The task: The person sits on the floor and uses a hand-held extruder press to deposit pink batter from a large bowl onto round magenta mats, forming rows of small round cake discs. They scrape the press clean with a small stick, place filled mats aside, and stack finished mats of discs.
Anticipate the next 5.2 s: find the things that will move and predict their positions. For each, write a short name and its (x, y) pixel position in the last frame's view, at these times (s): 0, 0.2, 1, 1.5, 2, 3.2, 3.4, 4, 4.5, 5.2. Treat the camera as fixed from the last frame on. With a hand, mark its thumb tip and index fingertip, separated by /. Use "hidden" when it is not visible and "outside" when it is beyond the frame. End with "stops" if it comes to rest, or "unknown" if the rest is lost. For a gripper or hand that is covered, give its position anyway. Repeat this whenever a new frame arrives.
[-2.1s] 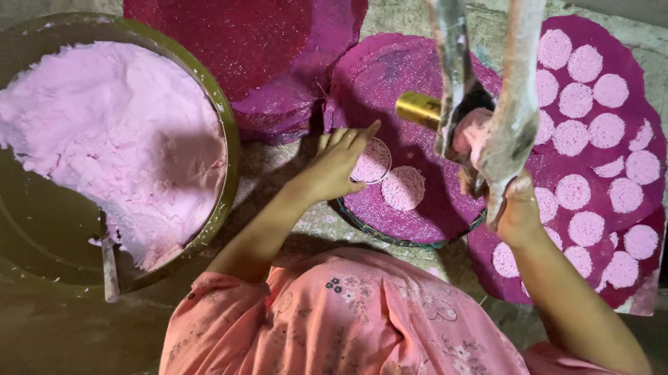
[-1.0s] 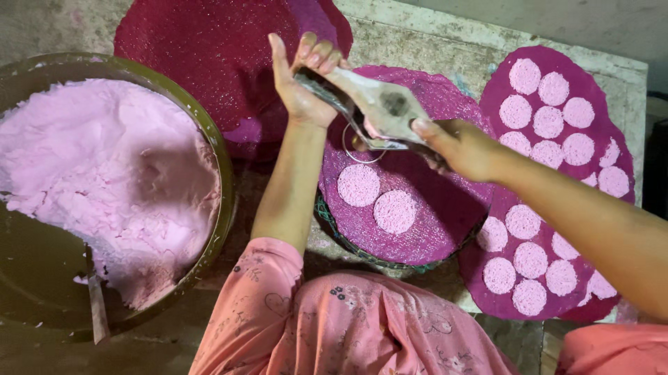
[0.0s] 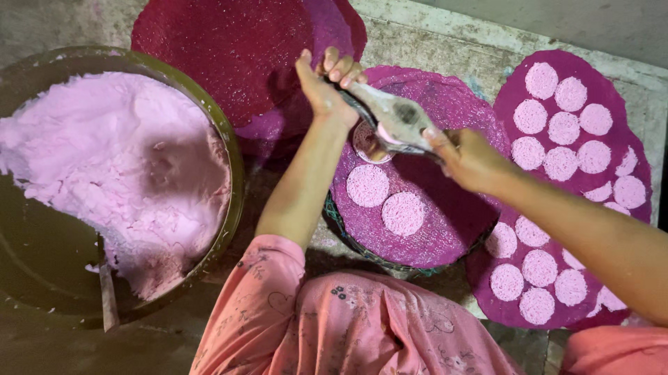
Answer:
press base with brass barrel: (380, 133) (383, 117) (405, 99) (474, 119) (484, 125) (498, 131) (514, 125) (367, 239) (126, 151) (86, 153)
wooden-handled press plunger: (401, 114) (404, 96) (437, 93) (503, 113) (514, 116) (527, 126) (548, 120) (383, 260) (310, 197) (75, 40)
thin white ring mold: (374, 142) (374, 142) (374, 142) (374, 142) (370, 102) (376, 80) (417, 52) (422, 38) stops
flat scraper stick: (107, 286) (107, 286) (107, 286) (107, 286) (107, 286) (107, 286) (107, 286) (107, 286) (107, 286) (232, 203)
left hand: (305, 44)/(326, 68) (305, 26)/(328, 48) (344, 136)/(337, 109) (354, 150)/(340, 116) (344, 133)/(342, 103) (377, 112)/(359, 44) (423, 96)/(412, 9) (352, 253)/(381, 229) (173, 177)/(184, 155) (136, 165)/(127, 152)
right hand: (427, 131)/(438, 158) (430, 114)/(434, 126) (460, 137)/(429, 141) (503, 160)/(466, 157) (509, 165)/(471, 165) (516, 176)/(480, 167) (519, 169)/(486, 160) (436, 246)/(426, 206) (355, 175)/(354, 146) (196, 206)/(195, 202)

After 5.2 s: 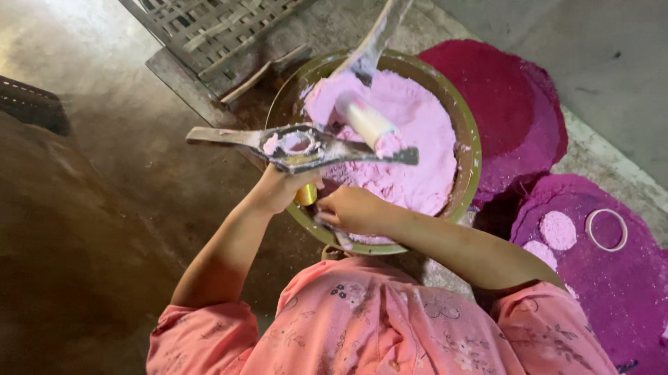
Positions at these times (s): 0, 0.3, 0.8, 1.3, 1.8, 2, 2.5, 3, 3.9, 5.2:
press base with brass barrel: (297, 146) (285, 152) (309, 155) (339, 125) (348, 124) (328, 129) (354, 153) (331, 134) (332, 109) (340, 137)
wooden-handled press plunger: (353, 83) (345, 81) (393, 95) (373, 47) (379, 56) (373, 47) (404, 116) (361, 63) (341, 33) (395, 94)
flat scraper stick: (336, 231) (388, 193) (452, 129) (412, 169) (398, 150) (436, 95) (399, 91) (339, 85) (384, 135) (492, 97)
left hand: (319, 172)/(320, 161) (299, 178)/(309, 171) (320, 185)/(339, 174) (369, 148)/(368, 138) (369, 148)/(370, 139) (356, 151)/(361, 144) (361, 163)/(372, 136) (354, 141)/(347, 115) (342, 117)/(331, 86) (361, 152)/(369, 103)
right hand: (326, 222)/(323, 217) (404, 202)/(389, 200) (484, 168)/(469, 132) (407, 175)/(411, 146) (397, 161)/(401, 137) (442, 135)/(440, 115) (400, 178)/(400, 164) (391, 171)/(365, 114) (403, 174)/(396, 148) (501, 117)/(465, 103)

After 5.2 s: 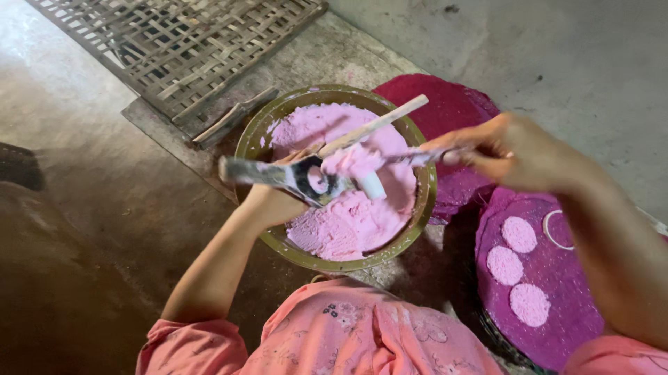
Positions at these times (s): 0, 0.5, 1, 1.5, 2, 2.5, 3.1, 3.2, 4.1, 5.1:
press base with brass barrel: (311, 179) (290, 184) (268, 169) (274, 168) (180, 149) (384, 253) (445, 310) (452, 310) (562, 321) (463, 325)
wooden-handled press plunger: (357, 138) (324, 138) (283, 122) (287, 107) (188, 91) (513, 231) (482, 322) (493, 322) (608, 366) (508, 329)
flat scraper stick: (409, 158) (348, 179) (347, 176) (332, 184) (317, 209) hidden hidden hidden hidden (276, 273)
round tray of magenta mats: (548, 271) (548, 271) (548, 271) (548, 271) (548, 271) (548, 271) (548, 271) (548, 271) (491, 285) (518, 306)
left hand: (333, 191)/(334, 147) (307, 190)/(308, 170) (293, 173)/(282, 135) (282, 162)/(253, 124) (215, 156)/(208, 137) (406, 280)/(415, 256) (457, 349)/(470, 325) (464, 346)/(480, 322) (388, 250)/(388, 238) (436, 236)/(470, 231)
right hand: (447, 155)/(414, 146) (408, 194)/(381, 175) (406, 200)/(384, 179) (371, 202)/(356, 184) (368, 228)/(342, 194) (538, 232)/(559, 179) (486, 359)/(488, 322) (497, 368)/(494, 318) outside/(540, 356) outside

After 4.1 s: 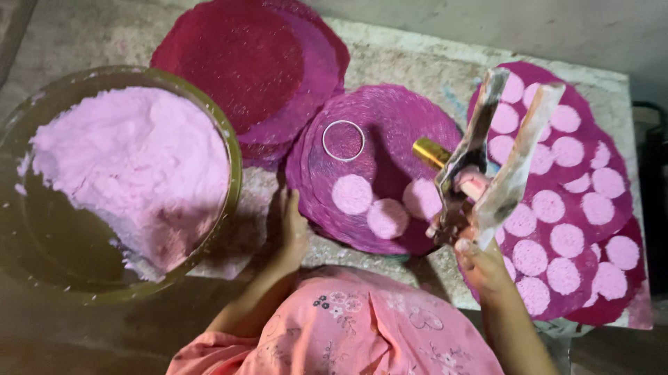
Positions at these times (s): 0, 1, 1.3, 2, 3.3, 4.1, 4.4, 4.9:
press base with brass barrel: (457, 167) (370, 219) (380, 208) (367, 192) (338, 172) (446, 163) (441, 158) (371, 176)
wooden-handled press plunger: (503, 185) (408, 202) (413, 179) (391, 174) (368, 164) (481, 167) (474, 165) (393, 155)
thin white ring mold: (343, 141) (343, 141) (343, 141) (343, 141) (343, 141) (349, 185) (344, 152) (344, 152)
left hand: (293, 184)/(293, 172) (295, 151)/(340, 126) (294, 121)/(323, 134) (293, 124)/(308, 135) (260, 106)/(298, 107) (348, 211)/(334, 151) (348, 168)/(333, 119) (329, 101)/(343, 99)
right hand: (461, 245)/(454, 207) (450, 241)/(411, 253) (448, 196)/(433, 228) (413, 191)/(425, 212) (393, 186)/(391, 181) (491, 208)/(449, 200) (487, 204)/(449, 185) (424, 170)/(418, 202)

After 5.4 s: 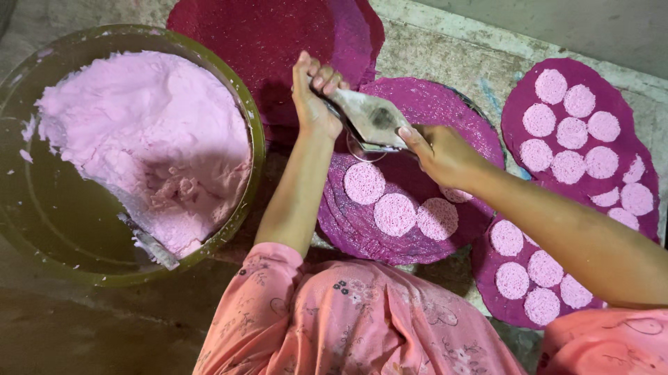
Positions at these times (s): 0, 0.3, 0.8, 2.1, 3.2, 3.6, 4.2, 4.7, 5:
press base with brass barrel: (362, 138) (386, 125) (395, 100) (112, 176) (56, 171) (62, 183) (61, 177) (131, 177) (173, 169)
wooden-handled press plunger: (378, 118) (403, 108) (417, 87) (265, 168) (5, 94) (7, 117) (4, 111) (128, 99) (185, 102)
flat scraper stick: (152, 246) (152, 246) (152, 246) (152, 246) (152, 246) (188, 153) (180, 164) (199, 137) (222, 117)
left hand: (300, 52)/(310, 75) (328, 42)/(335, 65) (353, 68)/(366, 82) (140, 207)/(170, 188) (83, 149)/(13, 132) (82, 154)/(21, 150) (84, 151)/(5, 141) (136, 164)/(99, 133) (195, 168)/(173, 139)
right hand: (404, 130)/(420, 158) (426, 120)/(438, 134) (442, 109)/(446, 129) (305, 132)/(287, 127) (141, 173)/(91, 161) (223, 160)/(228, 150) (222, 157)/(201, 147) (230, 123)/(231, 131) (194, 166)/(190, 158)

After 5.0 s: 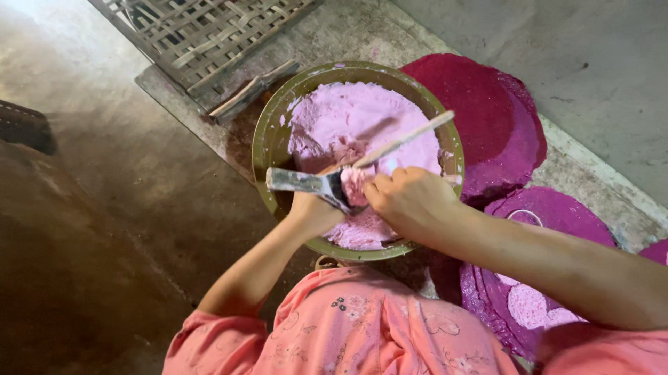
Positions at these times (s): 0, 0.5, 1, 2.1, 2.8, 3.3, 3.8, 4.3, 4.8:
press base with brass barrel: (344, 190) (344, 177) (343, 173) (340, 164) (337, 169) (307, 139) (301, 128) (245, 143) (400, 254)
wooden-handled press plunger: (386, 149) (379, 138) (395, 130) (386, 113) (384, 121) (326, 81) (304, 71) (259, 80) (563, 277)
flat scraper stick: (444, 180) (448, 184) (440, 169) (375, 169) (426, 183) (347, 172) (349, 173) (333, 218) hidden
left hand: (363, 198)/(357, 169) (345, 180)/(355, 155) (355, 176)/(360, 162) (344, 170)/(351, 139) (347, 173)/(352, 146) (322, 135)/(304, 99) (305, 127)/(289, 92) (275, 154)/(265, 137) (413, 287)/(425, 268)
right hand: (383, 199)/(383, 193) (381, 194)/(383, 186) (411, 192)/(411, 186) (395, 185)/(390, 168) (364, 186)/(363, 176) (359, 192)/(351, 162) (366, 197)/(351, 171) (377, 198)/(366, 183) (595, 256)/(537, 193)

